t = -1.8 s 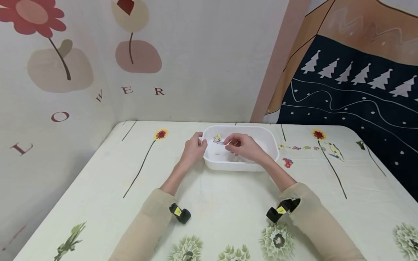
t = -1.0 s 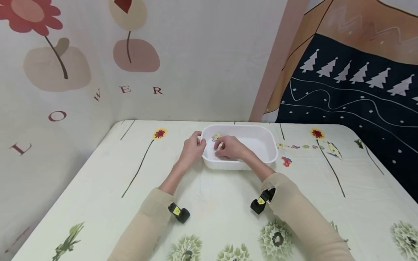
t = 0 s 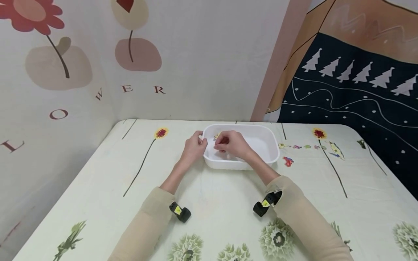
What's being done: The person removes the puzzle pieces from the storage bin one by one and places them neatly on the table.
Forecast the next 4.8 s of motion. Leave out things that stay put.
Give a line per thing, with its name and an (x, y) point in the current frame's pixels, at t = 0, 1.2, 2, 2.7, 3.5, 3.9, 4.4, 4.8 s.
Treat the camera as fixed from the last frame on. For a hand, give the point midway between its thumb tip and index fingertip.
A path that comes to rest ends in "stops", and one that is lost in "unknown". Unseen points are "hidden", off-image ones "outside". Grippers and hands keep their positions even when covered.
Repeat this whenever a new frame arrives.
tiny pale puzzle piece: (216, 150) (231, 143) (260, 140) (290, 152) (299, 161) stops
right hand: (210, 147) (226, 138) (262, 131) (285, 145) (294, 160) (296, 161) (298, 156) (295, 148)

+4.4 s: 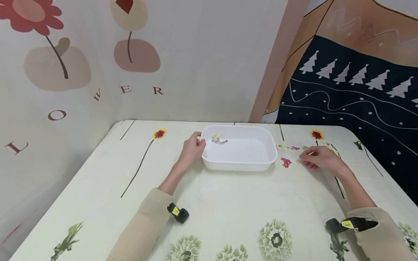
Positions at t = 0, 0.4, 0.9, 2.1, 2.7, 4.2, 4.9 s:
curved purple puzzle piece: (219, 142) (219, 142) (219, 142) (219, 142) (219, 142) (222, 141) (243, 133)
right hand: (296, 157) (293, 149) (280, 142) (238, 136) (219, 140) (220, 148) (239, 141)

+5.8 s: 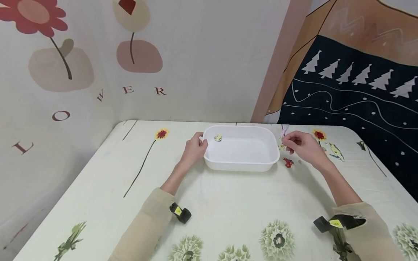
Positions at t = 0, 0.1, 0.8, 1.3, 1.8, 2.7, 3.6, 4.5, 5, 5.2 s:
curved purple puzzle piece: (284, 133) (288, 136) (308, 152) (308, 158) (309, 161) stops
right hand: (278, 142) (282, 144) (303, 161) (306, 165) (308, 166) (302, 153) (261, 143) (225, 138) (214, 137) (213, 137)

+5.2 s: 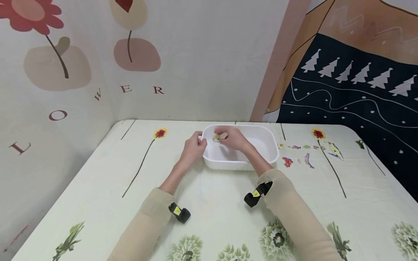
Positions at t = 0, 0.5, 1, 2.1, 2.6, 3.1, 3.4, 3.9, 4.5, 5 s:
yellow and white puzzle piece: (217, 138) (216, 142) (218, 147) (222, 138) (233, 138) (250, 136) (263, 136) (287, 140) (305, 149) (315, 156)
right hand: (212, 137) (212, 144) (213, 147) (216, 139) (228, 137) (247, 134) (260, 134) (285, 138) (301, 147) (312, 153)

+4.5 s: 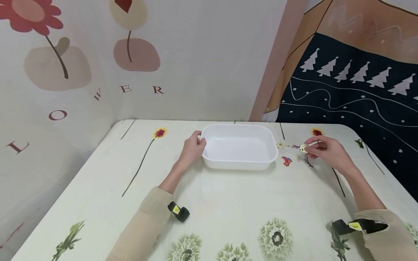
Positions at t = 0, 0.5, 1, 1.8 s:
yellow and white puzzle piece: (304, 148) (314, 156) (320, 158) (320, 158)
right hand: (300, 146) (311, 153) (316, 156) (318, 155)

